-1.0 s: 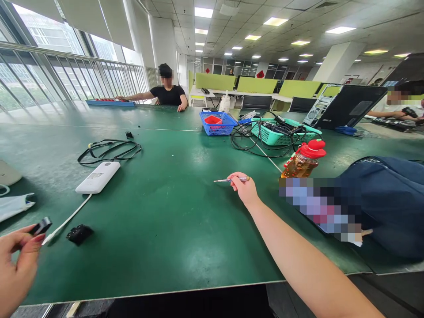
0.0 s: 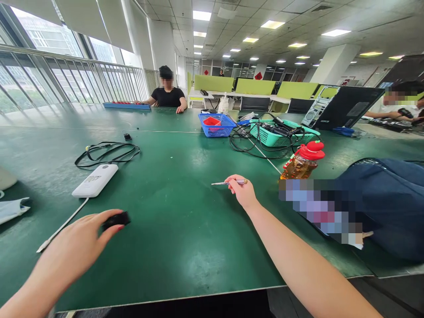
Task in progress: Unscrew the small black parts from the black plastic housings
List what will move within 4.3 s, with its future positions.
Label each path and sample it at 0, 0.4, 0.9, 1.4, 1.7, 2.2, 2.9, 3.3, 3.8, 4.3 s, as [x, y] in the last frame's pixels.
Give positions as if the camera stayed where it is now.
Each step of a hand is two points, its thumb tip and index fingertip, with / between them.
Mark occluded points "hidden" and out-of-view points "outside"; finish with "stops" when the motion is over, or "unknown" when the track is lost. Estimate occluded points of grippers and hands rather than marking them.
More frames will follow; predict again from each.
small screwdriver with clear handle: [230, 183] [225, 185] [218, 197] [216, 197] [213, 200] stops
black plastic housing: [119, 220] [200, 185] stops
left hand: [118, 222]/[120, 215] [201, 188]/[200, 185] [202, 187]/[203, 175] [202, 188]/[203, 179] stops
right hand: [229, 180]/[225, 184] [222, 184]/[221, 189] [212, 194]/[211, 198] [209, 196]/[208, 198] [207, 199]/[207, 201] [206, 203]/[207, 204] [204, 205]/[208, 206] [206, 200]/[209, 204] stops

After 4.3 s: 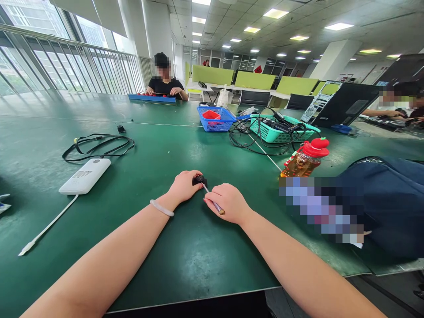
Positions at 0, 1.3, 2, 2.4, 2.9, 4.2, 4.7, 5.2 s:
small screwdriver with clear handle: [214, 200] [219, 190] [222, 190] [213, 199] [218, 194] [229, 184] [240, 185] [229, 190]
black plastic housing: [201, 180] [199, 180] [200, 180] [200, 181] [200, 181] [205, 189] stops
small black part with metal contacts: hidden hidden hidden hidden hidden [211, 194] [223, 202] [223, 202]
left hand: [202, 184]/[202, 176] [202, 184]/[202, 178] [202, 184]/[202, 179] [201, 185]/[202, 178] [202, 185]/[202, 178] [209, 197]/[212, 188] [208, 193]/[211, 184] [207, 194]/[213, 183]
right hand: [206, 198]/[208, 202] [213, 188]/[211, 193] [215, 188]/[213, 194] [206, 199]/[208, 202] [211, 193]/[209, 197] [231, 170]/[227, 183] [234, 171]/[233, 189] [219, 183]/[221, 198]

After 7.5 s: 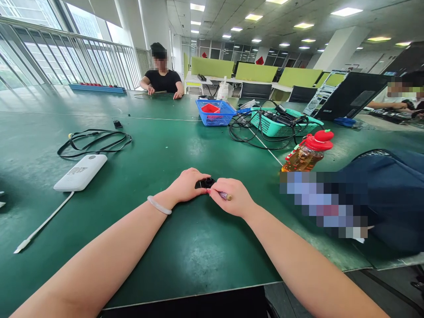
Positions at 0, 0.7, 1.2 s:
small screwdriver with clear handle: [220, 193] [228, 183] [243, 175]
left hand: [208, 189]/[212, 177] [208, 187]/[212, 176] [193, 175]/[201, 166]
right hand: [210, 190]/[215, 202] [214, 179]/[216, 188] [247, 157]/[239, 175]

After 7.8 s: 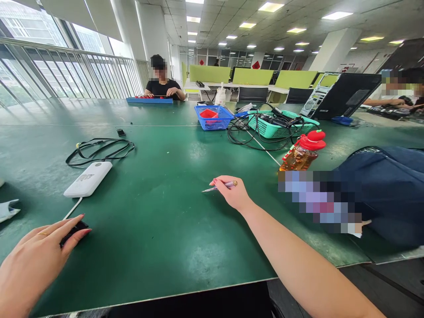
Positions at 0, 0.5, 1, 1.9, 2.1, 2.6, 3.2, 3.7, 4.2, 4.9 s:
small screwdriver with clear handle: [220, 186] [220, 187] [218, 187] [202, 183] [203, 187] [202, 189] [203, 189] [204, 187] [206, 184] [207, 182]
right hand: [215, 180]/[211, 188] [215, 180]/[210, 188] [213, 180]/[209, 188] [200, 188]/[196, 185] [201, 190]/[197, 190] [205, 193]/[197, 193] [203, 193]/[197, 191] [205, 190]/[197, 185] [206, 188]/[197, 183] [206, 184]/[201, 180]

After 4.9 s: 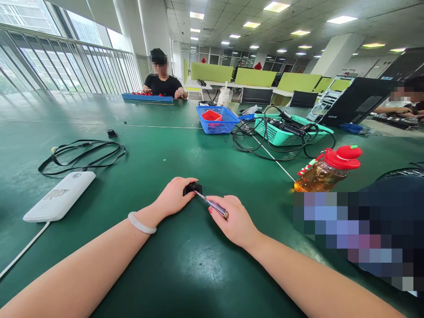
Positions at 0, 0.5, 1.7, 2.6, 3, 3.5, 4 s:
right hand: [211, 208]/[205, 201] [210, 214]/[200, 207] [210, 211]/[201, 205] [212, 207]/[206, 202] [209, 214]/[203, 210] [211, 210]/[203, 202] [212, 208]/[206, 202]

